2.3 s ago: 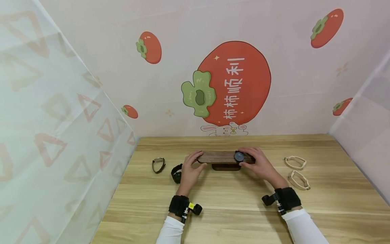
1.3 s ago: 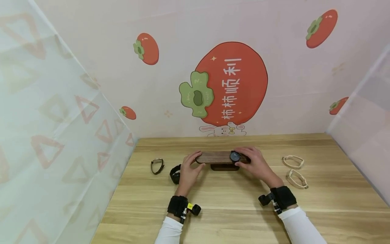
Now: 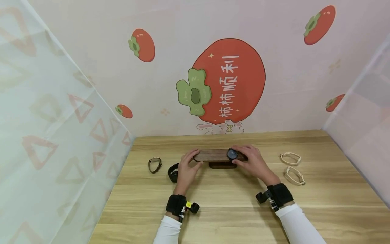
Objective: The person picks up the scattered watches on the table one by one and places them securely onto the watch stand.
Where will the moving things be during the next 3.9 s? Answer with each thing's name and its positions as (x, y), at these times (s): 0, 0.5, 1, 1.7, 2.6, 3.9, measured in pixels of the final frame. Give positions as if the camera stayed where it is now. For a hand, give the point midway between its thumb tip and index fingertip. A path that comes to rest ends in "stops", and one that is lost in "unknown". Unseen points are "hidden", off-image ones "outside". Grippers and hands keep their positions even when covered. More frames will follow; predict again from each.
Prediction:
right hand: (229, 155) (228, 156) (227, 156) (226, 156) (230, 156) (255, 160)

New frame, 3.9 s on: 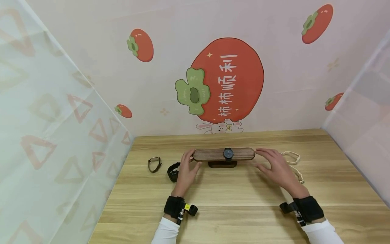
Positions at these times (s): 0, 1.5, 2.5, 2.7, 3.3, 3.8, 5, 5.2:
cream watch with cream dial: (296, 174) (285, 169) (288, 169) (288, 169) (285, 168) (284, 168) (281, 164) (279, 164)
right hand: (254, 159) (277, 169) (283, 170) (283, 170) (280, 169) (280, 168) (277, 164) (276, 164)

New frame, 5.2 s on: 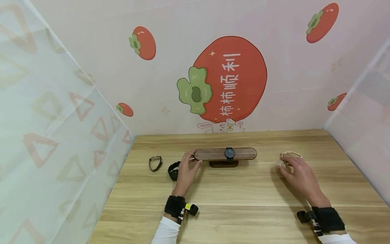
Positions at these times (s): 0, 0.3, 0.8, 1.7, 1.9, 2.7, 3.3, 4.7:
cream watch with cream dial: (282, 164) (280, 164) (278, 162) (273, 159) (271, 158) (265, 156) (259, 154) (255, 153)
right hand: (278, 164) (277, 164) (274, 164) (270, 161) (268, 160) (264, 157) (258, 155) (253, 154)

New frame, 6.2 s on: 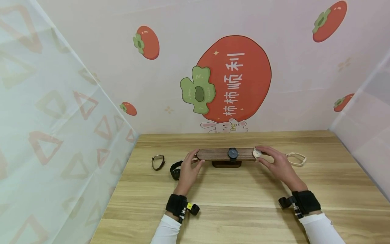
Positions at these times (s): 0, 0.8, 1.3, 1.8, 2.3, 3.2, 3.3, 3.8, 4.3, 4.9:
cream watch with cream dial: (257, 153) (254, 154) (252, 153) (250, 153) (249, 154) (249, 153) (249, 154) (249, 154) (248, 154) (246, 154)
right hand: (255, 155) (252, 155) (250, 154) (247, 154) (247, 155) (247, 156) (247, 155) (246, 156) (246, 155) (243, 155)

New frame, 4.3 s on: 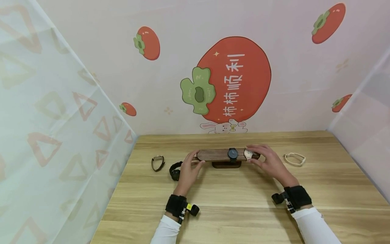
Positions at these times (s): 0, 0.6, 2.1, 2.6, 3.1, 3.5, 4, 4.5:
right hand: (246, 156) (243, 155) (256, 157) (276, 159) (294, 162) (298, 162) stops

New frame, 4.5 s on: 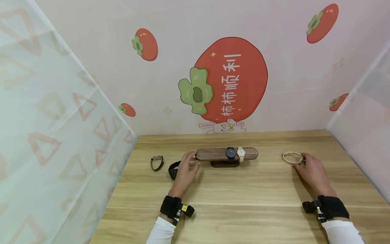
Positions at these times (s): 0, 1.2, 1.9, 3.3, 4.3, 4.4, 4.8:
cream watch with white dial: (293, 158) (295, 159) (293, 157) (291, 158) (286, 160) (286, 160) (282, 159)
right hand: (297, 161) (298, 162) (294, 159) (286, 159) (281, 160) (281, 160) (277, 160)

